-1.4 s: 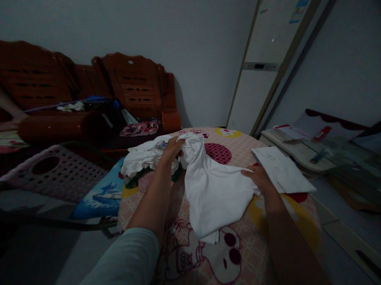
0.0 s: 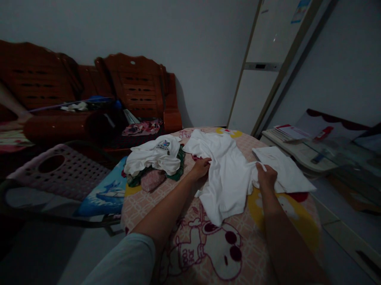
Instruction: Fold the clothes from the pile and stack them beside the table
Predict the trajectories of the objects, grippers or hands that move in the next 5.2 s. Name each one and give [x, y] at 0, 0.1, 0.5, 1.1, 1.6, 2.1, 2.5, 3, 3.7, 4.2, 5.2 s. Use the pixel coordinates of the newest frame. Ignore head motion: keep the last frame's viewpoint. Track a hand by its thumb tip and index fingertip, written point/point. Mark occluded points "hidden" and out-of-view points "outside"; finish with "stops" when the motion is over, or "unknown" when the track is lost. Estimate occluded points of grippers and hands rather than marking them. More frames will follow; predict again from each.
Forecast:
plain white T-shirt: [225, 173] [225, 172] [222, 172] [224, 173] [218, 175] [238, 165] [239, 166] [226, 178] [221, 173] [222, 166] [221, 171]
right hand: [257, 163]/[258, 168] [256, 163]/[257, 169] [257, 166]/[257, 169] [279, 171]/[278, 166] [229, 171]/[225, 168] [258, 159]/[257, 160] [252, 165]/[254, 164] unknown

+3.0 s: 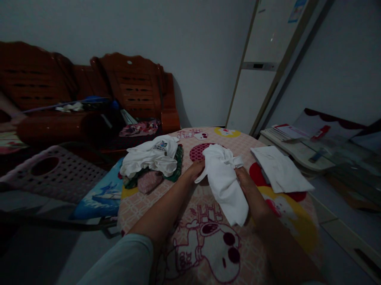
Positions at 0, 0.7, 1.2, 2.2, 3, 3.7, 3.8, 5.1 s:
plain white T-shirt: [224, 179] [219, 174] [219, 166] [219, 172] [223, 166] [220, 167] [220, 167] [226, 155]
left hand: [213, 161]/[214, 161] [199, 155]/[198, 148] [209, 123]/[212, 118] [200, 160]/[200, 154] [192, 154]/[190, 157] [200, 156]/[200, 158] [200, 156]/[200, 158] [184, 141]/[183, 146]

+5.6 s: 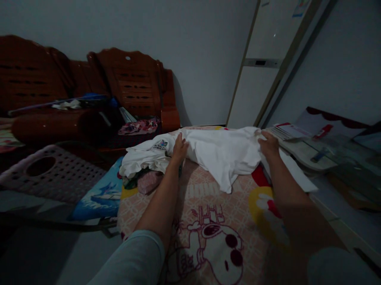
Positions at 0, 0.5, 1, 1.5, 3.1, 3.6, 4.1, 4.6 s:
plain white T-shirt: [224, 150] [226, 155] [228, 156] [229, 158] [242, 186] [233, 182] [235, 183] [249, 177]
left hand: [190, 139]/[185, 131] [207, 170]/[211, 168] [211, 166]/[213, 165] [208, 163]/[210, 164] [200, 180]/[202, 182] [185, 159]/[185, 154] [186, 158]/[185, 154] [182, 157]/[182, 148]
right hand: [258, 140]/[256, 134] [243, 164]/[237, 162] [258, 164]/[255, 159] [262, 159]/[264, 160] [329, 174]/[320, 177] [212, 183]/[212, 182] [188, 229]/[185, 220] [240, 171]/[240, 172]

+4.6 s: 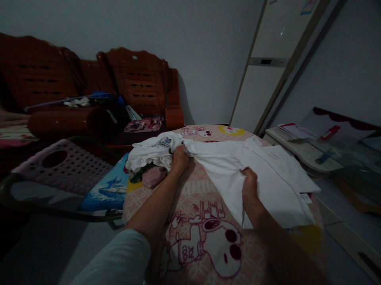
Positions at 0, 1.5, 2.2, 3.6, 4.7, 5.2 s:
plain white T-shirt: [250, 176] [243, 180] [238, 181] [241, 183] [250, 183] [249, 181]
left hand: [185, 154]/[185, 145] [190, 144]/[186, 137] [187, 149]/[189, 142] [187, 151]/[189, 144] [219, 150]/[223, 144] [222, 160]/[222, 153]
right hand: [242, 169]/[241, 171] [200, 205]/[190, 198] [199, 198]/[193, 194] [200, 205]/[194, 200] [234, 217]/[245, 217] [229, 203]/[223, 188]

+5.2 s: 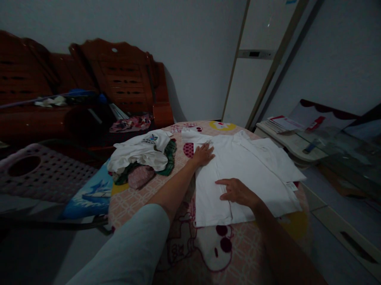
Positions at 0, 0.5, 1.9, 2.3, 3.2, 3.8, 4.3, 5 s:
plain white T-shirt: [239, 176] [237, 177] [236, 178] [226, 180] [224, 178] [223, 175] stops
left hand: [213, 156]/[213, 149] [221, 167]/[218, 156] [248, 141]/[244, 135] [226, 151]/[228, 140] [219, 170]/[224, 160] [226, 201]/[229, 183] [224, 223]/[230, 213] [231, 223]/[230, 217]
right hand: [220, 199]/[214, 185] [235, 174]/[233, 171] [265, 165]/[265, 165] [248, 186]/[240, 182] [242, 181]/[242, 184] [239, 199]/[240, 198] [257, 214]/[249, 209] [248, 210]/[242, 205]

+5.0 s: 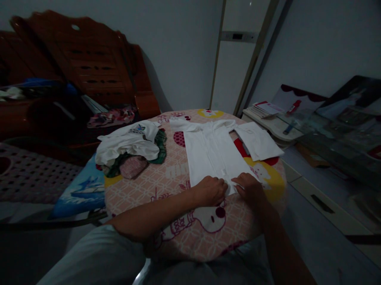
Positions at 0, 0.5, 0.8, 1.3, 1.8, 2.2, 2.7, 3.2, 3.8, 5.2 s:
plain white T-shirt: [213, 155] [213, 155] [213, 155] [215, 161] [214, 159] [213, 156] [211, 154] [209, 139] [204, 139] [205, 175]
left hand: [223, 196]/[221, 192] [221, 196]/[220, 193] [220, 171]/[218, 172] unknown
right hand: [237, 184]/[231, 181] [238, 187]/[233, 187] [235, 185]/[234, 190] [234, 186]/[232, 188] [236, 185]/[232, 187] [246, 193]/[231, 184] [239, 179]/[233, 180] [222, 138]/[216, 137] [216, 157]/[214, 157] unknown

